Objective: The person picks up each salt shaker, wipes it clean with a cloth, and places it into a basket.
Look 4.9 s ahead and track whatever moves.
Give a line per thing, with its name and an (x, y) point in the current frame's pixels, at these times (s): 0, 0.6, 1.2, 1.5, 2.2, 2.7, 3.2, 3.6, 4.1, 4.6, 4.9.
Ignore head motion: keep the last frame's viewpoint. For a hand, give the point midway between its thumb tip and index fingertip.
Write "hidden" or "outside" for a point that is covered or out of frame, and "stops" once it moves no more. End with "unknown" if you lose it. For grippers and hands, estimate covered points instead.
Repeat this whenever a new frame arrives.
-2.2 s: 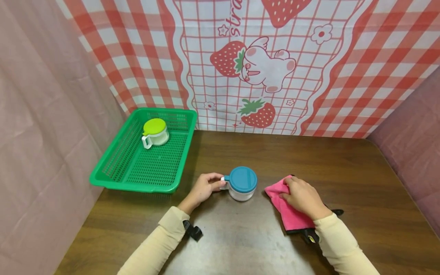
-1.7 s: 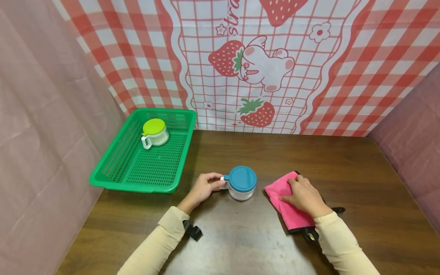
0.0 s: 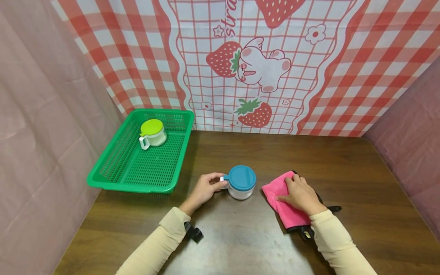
salt shaker with blue lid: (241, 183) (241, 182) (240, 182) (240, 182) (237, 179) (233, 174) (229, 169) (227, 166) (225, 164) stops
left hand: (231, 180) (231, 179) (230, 178) (230, 179) (227, 175) (222, 171) (218, 168) (216, 164) (214, 163) (211, 162) (211, 162)

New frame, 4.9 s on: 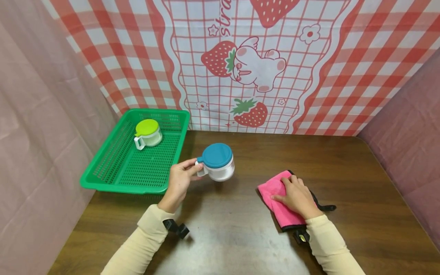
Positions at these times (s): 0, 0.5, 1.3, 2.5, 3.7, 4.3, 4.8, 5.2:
salt shaker with blue lid: (218, 162) (220, 170) (217, 157) (178, 126) (161, 116) (168, 120) (172, 124) (172, 129)
left hand: (206, 162) (209, 168) (204, 159) (165, 130) (151, 116) (158, 117) (164, 120) (166, 123)

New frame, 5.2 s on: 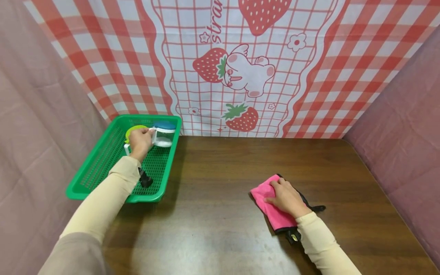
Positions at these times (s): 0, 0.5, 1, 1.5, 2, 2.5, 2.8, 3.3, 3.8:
salt shaker with blue lid: (164, 134) (163, 137) (163, 139) (161, 141) stops
left hand: (157, 129) (157, 132) (157, 137) (157, 143) (155, 148) (153, 148) (153, 150) (152, 137) (160, 132)

